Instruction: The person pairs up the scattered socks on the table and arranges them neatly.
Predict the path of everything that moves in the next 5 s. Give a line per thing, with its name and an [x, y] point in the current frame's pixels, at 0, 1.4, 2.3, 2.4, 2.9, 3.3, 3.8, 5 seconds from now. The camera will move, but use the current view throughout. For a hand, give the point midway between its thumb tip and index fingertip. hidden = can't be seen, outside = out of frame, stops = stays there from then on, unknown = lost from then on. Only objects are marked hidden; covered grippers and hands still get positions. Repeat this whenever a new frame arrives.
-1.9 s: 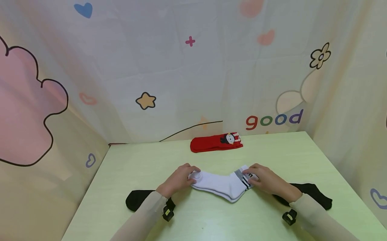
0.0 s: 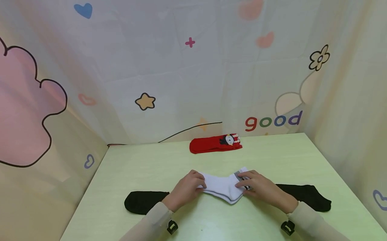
pair of white striped socks: [223, 187] [220, 175] [218, 165] [218, 163] [217, 158] stops
left hand: [205, 184] [205, 171] [205, 165] [205, 165] [207, 164] [207, 164] [207, 164] [198, 160]
right hand: [239, 186] [237, 173] [235, 164] [235, 163] [233, 160] [233, 160] [234, 160] [223, 159]

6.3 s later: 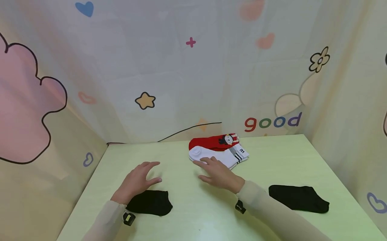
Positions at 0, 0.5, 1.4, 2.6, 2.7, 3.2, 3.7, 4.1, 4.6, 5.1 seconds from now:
left hand: [165, 168] [153, 175] [148, 186] [148, 188] [148, 188] [148, 189] [147, 188] [147, 190] [142, 190] [144, 186]
right hand: [198, 167] [187, 172] [176, 176] [166, 193] [166, 193] [167, 196] [167, 196] [164, 193] [163, 190] [168, 185]

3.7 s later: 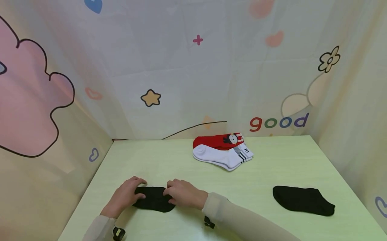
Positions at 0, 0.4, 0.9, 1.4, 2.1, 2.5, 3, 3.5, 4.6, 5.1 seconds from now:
black ankle sock: [154, 199] [153, 198] [151, 195] [155, 190] [167, 181] [177, 180] [187, 179] [196, 179] [217, 186] [223, 190]
left hand: [151, 185] [151, 187] [146, 187] [149, 183] [156, 175] [162, 172] [170, 174] [179, 172] [198, 176] [204, 179]
right hand: [171, 194] [168, 191] [167, 188] [172, 183] [186, 175] [196, 172] [206, 171] [215, 172] [234, 179] [238, 183]

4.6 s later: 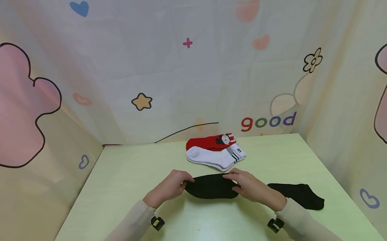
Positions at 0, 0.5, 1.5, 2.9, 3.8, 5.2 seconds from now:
black ankle sock: [211, 187] [218, 190] [224, 193] [226, 192] [227, 193] [218, 191]
left hand: [192, 178] [198, 181] [205, 184] [209, 187] [211, 186] [249, 177]
right hand: [228, 179] [232, 183] [237, 186] [239, 185] [240, 184] [276, 176]

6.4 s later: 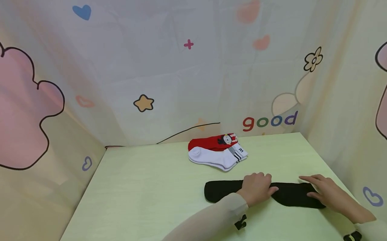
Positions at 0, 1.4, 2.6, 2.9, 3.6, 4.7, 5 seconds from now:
black ankle sock: [296, 195] [296, 194] [297, 196] [298, 195] [293, 191] [273, 181] [265, 181]
left hand: [269, 183] [273, 186] [274, 185] [275, 183] [270, 181] [252, 177] [245, 176]
right hand: [298, 183] [300, 185] [304, 187] [306, 183] [302, 179] [283, 172] [276, 170]

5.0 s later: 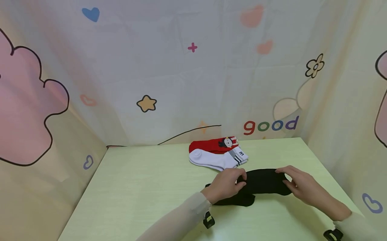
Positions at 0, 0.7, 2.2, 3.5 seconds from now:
black ankle sock: [264, 181] [251, 180] [229, 190] [229, 193]
left hand: [245, 178] [232, 177] [213, 183] [212, 187]
right hand: [276, 173] [262, 171] [241, 181] [241, 187]

